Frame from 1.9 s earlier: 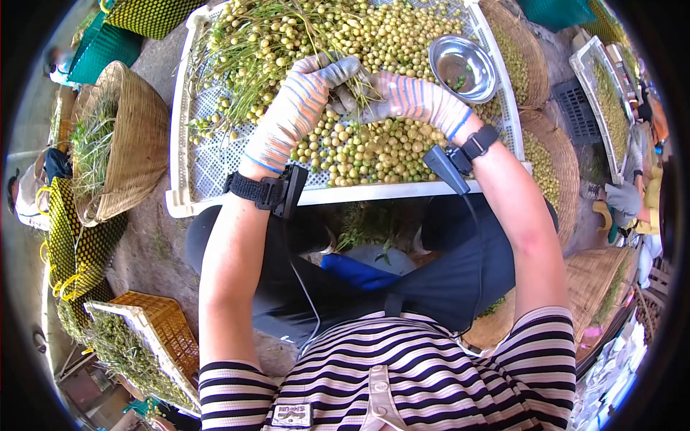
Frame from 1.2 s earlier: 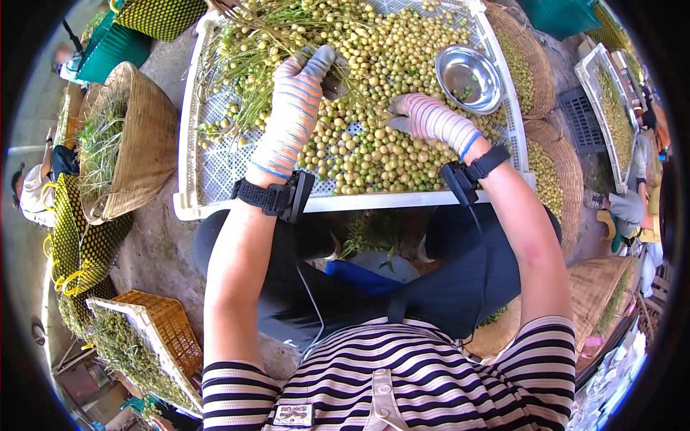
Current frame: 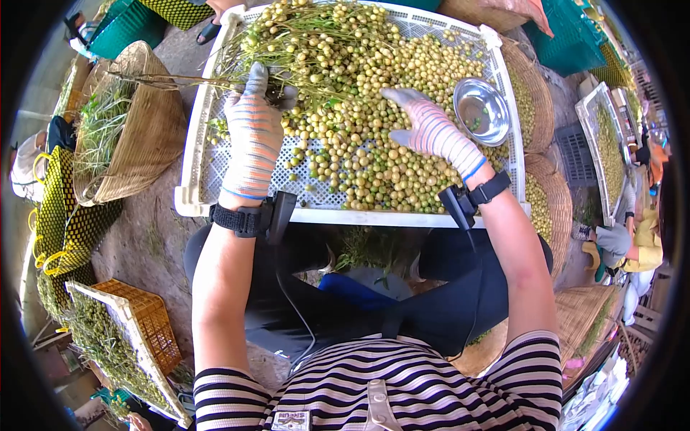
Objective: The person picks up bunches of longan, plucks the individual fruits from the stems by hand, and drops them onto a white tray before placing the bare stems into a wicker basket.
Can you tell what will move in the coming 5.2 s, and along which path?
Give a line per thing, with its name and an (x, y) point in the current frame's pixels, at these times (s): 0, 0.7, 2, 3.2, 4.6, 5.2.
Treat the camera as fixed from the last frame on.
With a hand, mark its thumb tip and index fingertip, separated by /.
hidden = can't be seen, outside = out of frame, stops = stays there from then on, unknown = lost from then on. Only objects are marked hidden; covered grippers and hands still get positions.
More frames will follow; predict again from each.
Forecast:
longan bunch with thick woody stem: (221, 83) (188, 113) (350, 71) (361, 93) (354, 86) (348, 78)
left hand: (261, 69)/(260, 71) (232, 102)/(243, 124) (372, 84)/(362, 85) (382, 120)/(356, 115) (378, 110)/(373, 112) (379, 108)/(363, 118)
right hand: (392, 130)/(387, 91) (295, 93)/(293, 90) (401, 125)/(378, 103) (405, 144)/(414, 138) (394, 147)/(393, 130) (405, 137)/(395, 117)

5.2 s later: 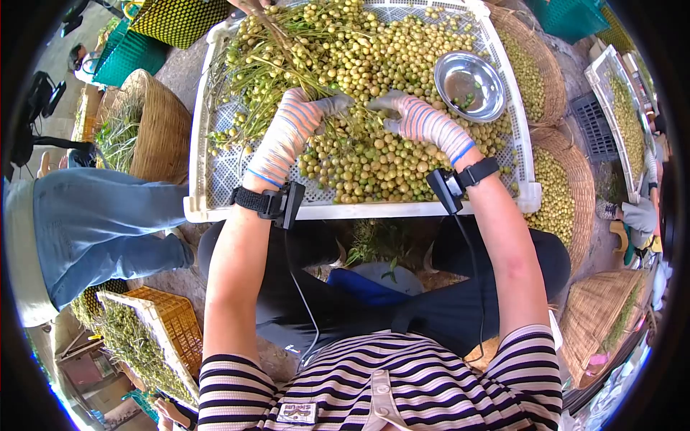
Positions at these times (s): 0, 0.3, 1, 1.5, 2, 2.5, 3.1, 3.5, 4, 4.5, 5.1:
longan bunch with thick woody stem: (306, 78) (299, 77) (273, 76) (260, 83) (302, 76) (308, 76) (284, 76) (294, 71) (308, 65) (287, 74) (290, 64)
left hand: (343, 101)/(330, 113) (343, 99)/(338, 109) (316, 86)/(320, 87) (306, 85)/(312, 88) (338, 90)/(323, 106) (344, 96)/(323, 114) (322, 92)/(318, 106) (331, 100)/(319, 116) (326, 97)/(315, 108) (316, 104)/(309, 107) (306, 97)/(303, 99)
right hand: (384, 124)/(372, 106) (366, 141)/(351, 120) (363, 144)/(356, 132) (370, 138)/(369, 95) (350, 142)/(352, 150) (358, 156)/(351, 162) (365, 135)/(343, 139) (348, 137)/(343, 148) (353, 144)/(346, 152) (364, 153)/(357, 143) (393, 114)/(388, 115)

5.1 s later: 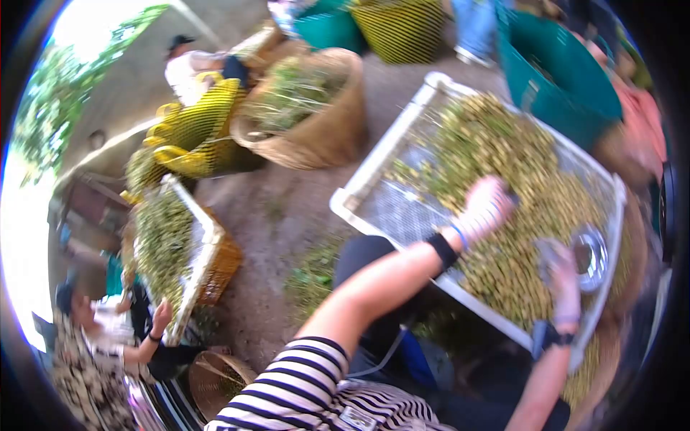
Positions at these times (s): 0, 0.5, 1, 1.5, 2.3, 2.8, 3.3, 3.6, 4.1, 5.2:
longan bunch with thick woody stem: (512, 172) (525, 181) (517, 177) (489, 168) (492, 165) (505, 183) (484, 159) (421, 130) (277, 227) hidden
longan bunch with thin stems: hidden hidden hidden hidden hidden hidden hidden hidden (451, 167) (494, 183)
left hand: (508, 203)/(502, 202) (529, 210)/(514, 213) (524, 207)/(508, 209) (510, 190)/(500, 201) (520, 187)/(519, 190) (526, 210)/(526, 206) (512, 175)/(509, 173) (453, 153)/(460, 141) (296, 233)/(293, 235) (511, 181)/(507, 163)
right hand: (542, 251)/(537, 249) (509, 252)/(519, 240) (517, 253)/(520, 262) (551, 252)/(546, 238) (533, 241)/(522, 244) (532, 234)/(517, 238) (554, 241)/(548, 239) (565, 231)/(568, 222) (440, 187)/(437, 183) (507, 185)/(501, 172)

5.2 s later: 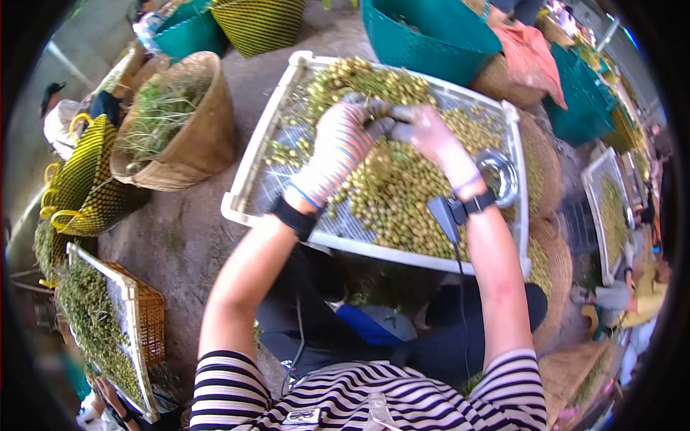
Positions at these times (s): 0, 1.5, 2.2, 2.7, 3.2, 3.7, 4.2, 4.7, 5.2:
longan bunch with thin stems: (375, 135) (360, 127) (346, 119) (345, 120) (376, 141) (376, 139) (372, 140) (376, 133) (376, 131)
left hand: (393, 126)/(384, 111) (347, 88)/(346, 88) (337, 84)/(337, 83) (334, 90)/(333, 85) (382, 119)/(379, 116) (380, 112)/(379, 114) (376, 114)/(375, 113) (374, 102)/(374, 103) (372, 102)/(373, 104)
right hand: (389, 133)/(380, 123) (420, 185)/(420, 181) (398, 181)/(389, 182) (427, 180)/(430, 172) (376, 154)/(379, 151) (394, 184)/(402, 172) (368, 170)/(378, 161) (391, 193)/(407, 174) (398, 167)/(402, 162)

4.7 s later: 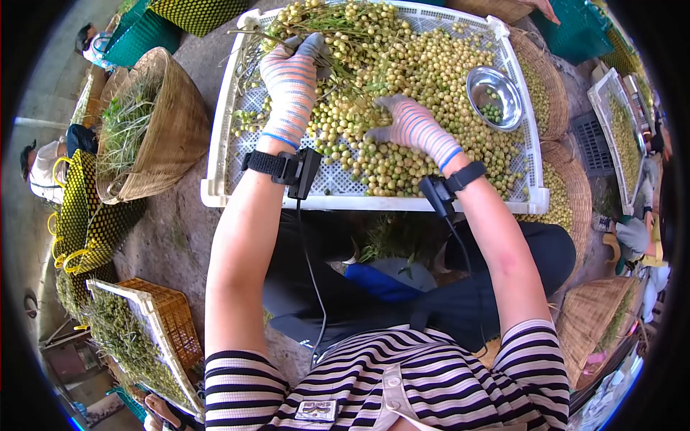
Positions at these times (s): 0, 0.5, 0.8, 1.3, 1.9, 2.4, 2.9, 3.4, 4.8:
longan bunch with thin stems: (332, 71) (330, 69) (332, 68) (333, 75) (354, 90) (353, 72) (354, 78) (343, 59) (321, 45)
left hand: (318, 36)/(320, 38) (316, 38)/(319, 39) (326, 40)/(326, 38) (325, 32)/(330, 40) (338, 54)/(347, 64) (333, 39)/(342, 53) (332, 35)/(339, 48) (325, 30)/(334, 42) (289, 15)/(304, 25)
right hand: (373, 135)/(390, 109) (375, 103)/(380, 97) (341, 100)/(354, 94) (343, 111)/(342, 88) (364, 122)/(364, 108) (377, 108)/(385, 107) (379, 120)/(386, 108) (390, 137)/(390, 123) (437, 107)/(450, 78)

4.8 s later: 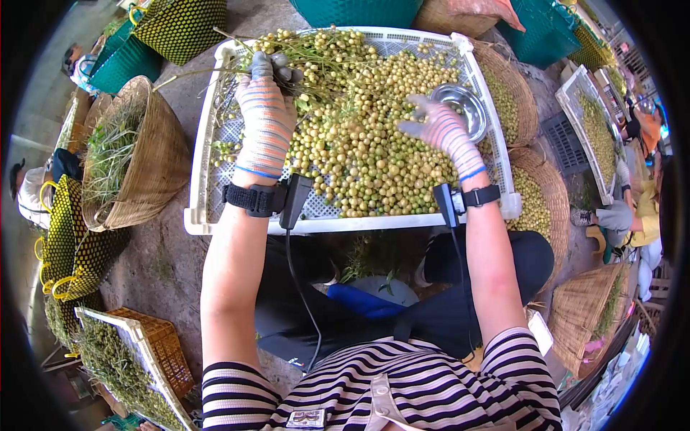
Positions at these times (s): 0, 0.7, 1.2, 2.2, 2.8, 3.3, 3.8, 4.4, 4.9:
longan bunch with thin stems: (289, 80) (311, 99) (258, 80) (302, 92) (269, 93) (225, 151) (210, 273) hidden hidden
left hand: (260, 53)/(274, 61) (293, 70)/(301, 76) (242, 60)/(253, 64) (318, 88)/(306, 94) (284, 81)/(289, 84) (200, 82)/(219, 85) (226, 280)/(211, 271) (253, 327)/(246, 324) (247, 317)/(232, 308)
right hand: (400, 128)/(412, 99) (330, 128)/(330, 129) (378, 144)/(384, 132) (314, 138)/(320, 127) (349, 133)/(346, 106) (317, 132)/(312, 128) (334, 245)/(335, 249) (374, 236)/(374, 227) (371, 241)/(371, 235)

